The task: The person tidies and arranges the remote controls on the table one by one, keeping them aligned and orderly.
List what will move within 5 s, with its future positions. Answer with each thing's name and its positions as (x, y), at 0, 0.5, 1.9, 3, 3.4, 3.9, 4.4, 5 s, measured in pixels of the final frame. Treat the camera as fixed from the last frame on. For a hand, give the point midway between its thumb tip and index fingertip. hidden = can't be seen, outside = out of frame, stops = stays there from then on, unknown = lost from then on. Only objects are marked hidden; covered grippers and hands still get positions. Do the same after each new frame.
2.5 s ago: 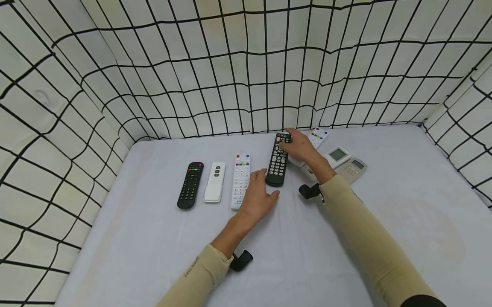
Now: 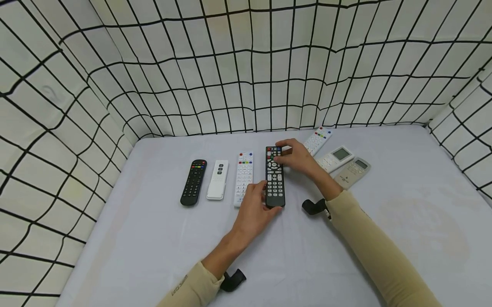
left hand: (265, 194) (263, 196) (264, 197) (281, 180) (284, 175) (285, 169) (291, 163) (291, 161)
right hand: (266, 152) (263, 154) (265, 154) (292, 140) (301, 138) (310, 136) (317, 137) (319, 136)

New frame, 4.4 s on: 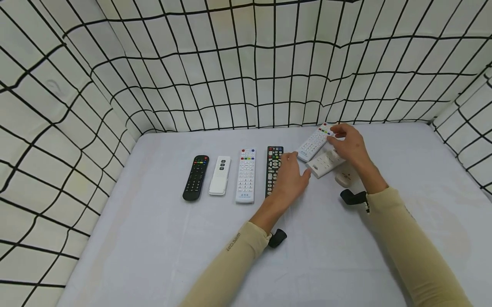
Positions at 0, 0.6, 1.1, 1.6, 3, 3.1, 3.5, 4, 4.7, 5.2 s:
white remote with colored buttons: (314, 143) (316, 144) (317, 142) (317, 142) (310, 149) (308, 150) (304, 156) (304, 165) (305, 170) (307, 172)
left hand: (293, 160) (293, 158) (294, 157) (295, 157) (298, 165) (297, 167) (295, 171) (297, 179) (298, 185) (298, 189)
right hand: (320, 134) (321, 133) (320, 130) (320, 130) (310, 131) (307, 132) (300, 137) (297, 144) (296, 147) (296, 150)

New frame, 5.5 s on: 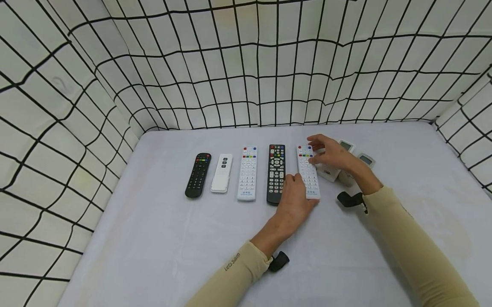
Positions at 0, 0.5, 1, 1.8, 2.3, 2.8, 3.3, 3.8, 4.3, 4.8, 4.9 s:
left hand: (299, 188) (299, 186) (301, 184) (310, 168) (314, 172) (315, 174) (314, 175) (317, 171) (324, 168) (325, 175) (326, 173)
right hand: (298, 150) (298, 151) (302, 145) (329, 143) (343, 142) (345, 143) (341, 145) (341, 142) stops

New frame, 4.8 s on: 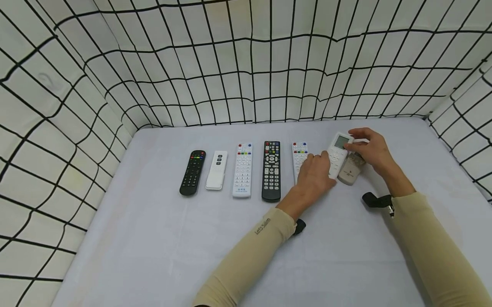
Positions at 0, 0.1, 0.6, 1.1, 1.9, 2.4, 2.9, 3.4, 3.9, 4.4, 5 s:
white air-conditioner remote with screen: (337, 155) (337, 154) (335, 154) (334, 160) (330, 164) stops
left hand: (320, 171) (320, 170) (322, 168) (322, 171) (318, 176) (319, 177) (319, 178) (321, 179) (334, 173) (341, 177) (341, 180)
right hand: (336, 138) (336, 137) (332, 135) (325, 140) (322, 144) (322, 147) (323, 148) (325, 147) (344, 140) (362, 148) (358, 154)

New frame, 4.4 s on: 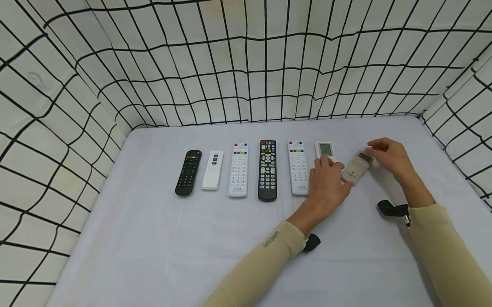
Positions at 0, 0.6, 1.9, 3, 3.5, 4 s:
small beige remote with screen: (357, 167) (356, 167) (364, 158) (363, 163) stops
left hand: (337, 175) (336, 179) (352, 167) (356, 173) stops

